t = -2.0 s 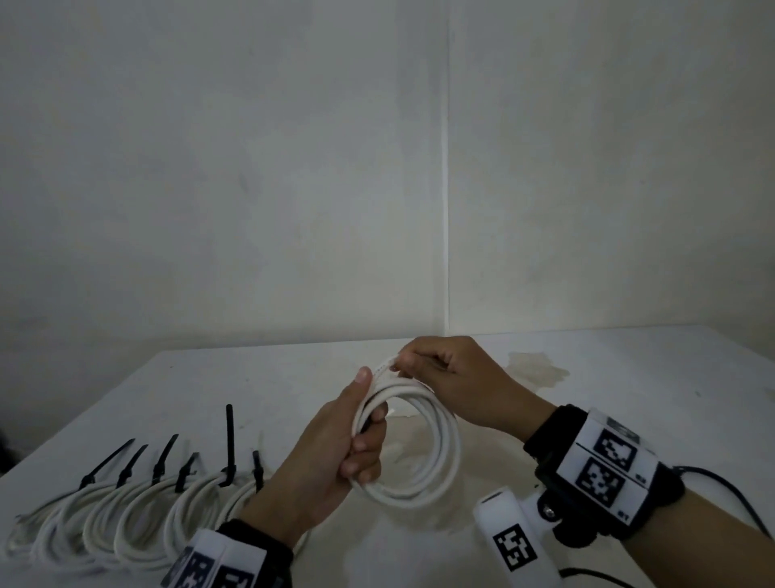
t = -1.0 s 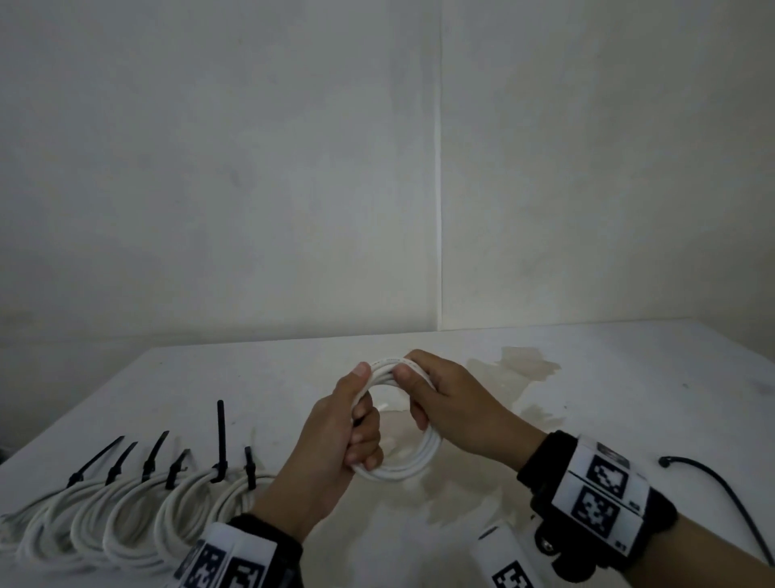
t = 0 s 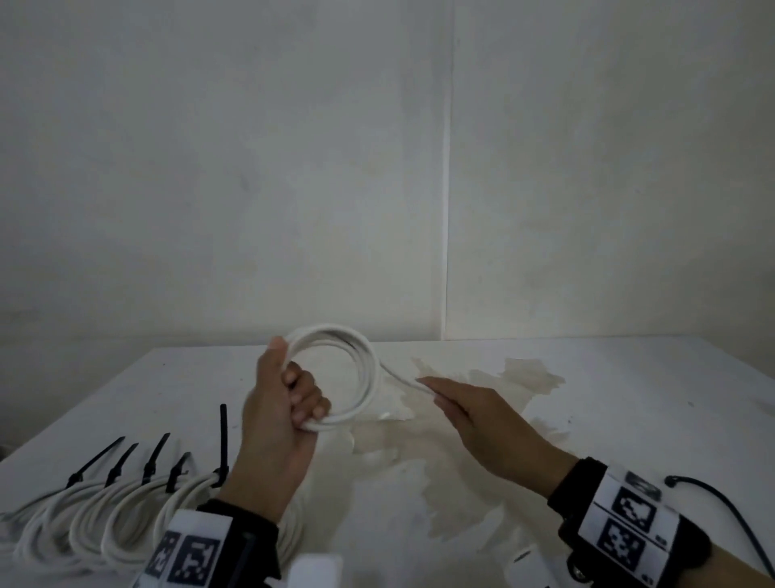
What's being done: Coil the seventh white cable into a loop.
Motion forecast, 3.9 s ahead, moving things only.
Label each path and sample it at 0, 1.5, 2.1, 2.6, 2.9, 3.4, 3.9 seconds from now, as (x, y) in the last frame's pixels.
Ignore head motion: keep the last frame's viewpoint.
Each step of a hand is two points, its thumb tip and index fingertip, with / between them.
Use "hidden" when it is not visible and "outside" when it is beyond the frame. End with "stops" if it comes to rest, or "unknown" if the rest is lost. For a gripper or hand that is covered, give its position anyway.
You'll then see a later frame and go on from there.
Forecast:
white coiled cable: (332, 376) (427, 454) (440, 452) (437, 439) (444, 439) (431, 447) (422, 437)
left hand: (282, 334)/(287, 377) (373, 376)/(404, 444) (411, 370)/(414, 432) (405, 374)/(406, 432) (416, 373)/(415, 432) (406, 378)/(397, 432) (388, 372)/(383, 427)
right hand: (431, 394)/(407, 378) (391, 376)/(405, 386) (416, 361)/(430, 377) (427, 400)/(434, 407) (427, 400)/(447, 405) (454, 386)/(434, 408) (447, 380)/(433, 386)

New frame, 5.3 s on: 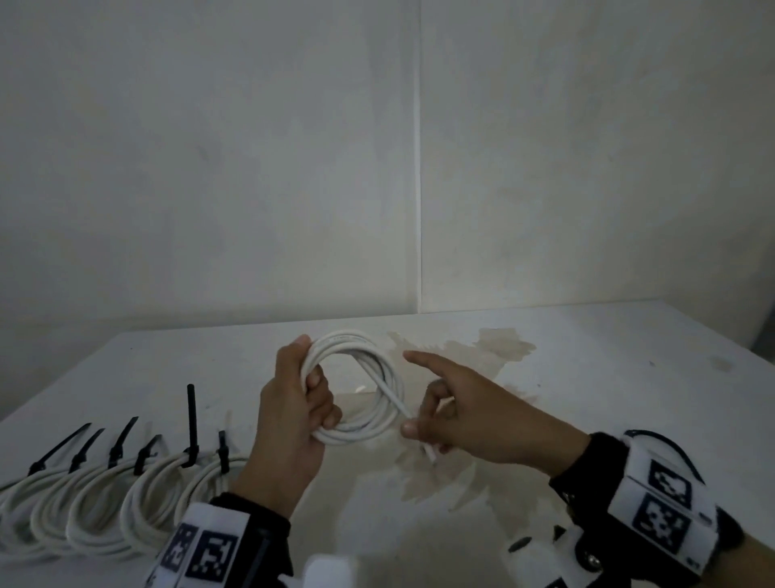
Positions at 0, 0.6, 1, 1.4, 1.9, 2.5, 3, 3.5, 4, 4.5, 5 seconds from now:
white coiled cable: (354, 387) (380, 378) (399, 412) (409, 396) (423, 419) (439, 413) (430, 399) (456, 406) (493, 394) (532, 399) (588, 416)
left hand: (306, 336)/(312, 379) (333, 367)/(366, 387) (386, 348)/(390, 398) (378, 350)/(387, 398) (388, 347)/(398, 404) (407, 347)/(437, 400) (385, 346)/(400, 391) (417, 355)/(431, 400) (450, 341)/(466, 388) (503, 348)/(523, 387) (560, 358)/(562, 399)
right hand: (391, 427)/(391, 345) (406, 336)/(391, 322) (396, 360)/(380, 356) (420, 331)/(418, 369) (425, 346)/(403, 371) (444, 336)/(441, 375) (476, 354)/(436, 360) (468, 358)/(447, 352) (514, 349)/(485, 337) (542, 344)/(517, 355) (606, 360)/(579, 362)

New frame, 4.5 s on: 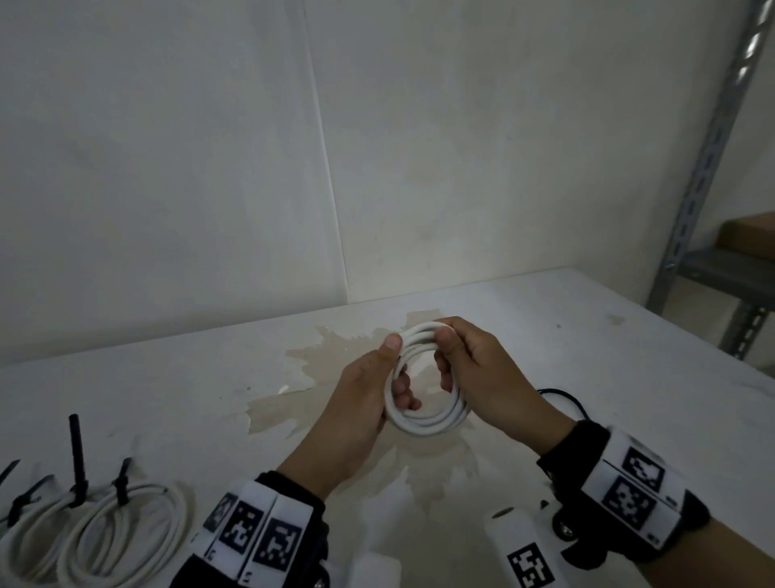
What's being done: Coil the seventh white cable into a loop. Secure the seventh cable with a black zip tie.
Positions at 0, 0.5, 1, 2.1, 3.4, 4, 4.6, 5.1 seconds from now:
white coiled cable: (427, 378) (480, 387) (483, 388) (315, 377) (320, 396) (327, 402) (324, 406) (321, 401)
black zip tie: (575, 401) (583, 409) (589, 416) (345, 388) (288, 367) (300, 373) (303, 385) (286, 356)
left hand: (395, 332)/(417, 369) (453, 334)/(455, 374) (449, 337)/(453, 373) (285, 336)/(289, 380) (266, 338)/(320, 346) (276, 349)/(324, 354) (288, 350)/(324, 358) (287, 347)/(322, 350)
right hand: (435, 324)/(415, 337) (492, 332)/(472, 336) (569, 390)/(579, 387) (349, 391)/(355, 366) (298, 368)/(305, 385) (299, 366)/(308, 384) (291, 363)/(294, 374) (302, 368)/(325, 365)

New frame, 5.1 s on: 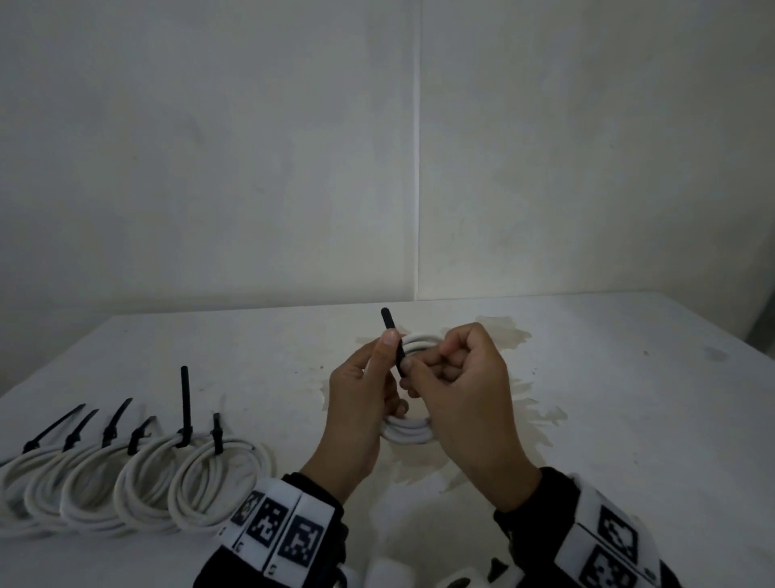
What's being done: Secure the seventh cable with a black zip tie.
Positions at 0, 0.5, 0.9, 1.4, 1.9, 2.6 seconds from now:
white coiled cable: (415, 389) (418, 417) (425, 409) (400, 426) (382, 414) (316, 432)
black zip tie: (395, 341) (407, 361) (412, 330) (395, 337) (380, 326) (320, 358)
left hand: (391, 332)/(417, 340) (406, 347)/(418, 378) (408, 341)/(425, 350) (396, 356)/(408, 367) (378, 340)/(382, 372) (287, 407)/(303, 384)
right hand: (403, 355)/(431, 355) (399, 328)/(395, 352) (403, 278)/(403, 308) (387, 287)/(388, 316) (365, 309)/(379, 336) (320, 356)/(308, 391)

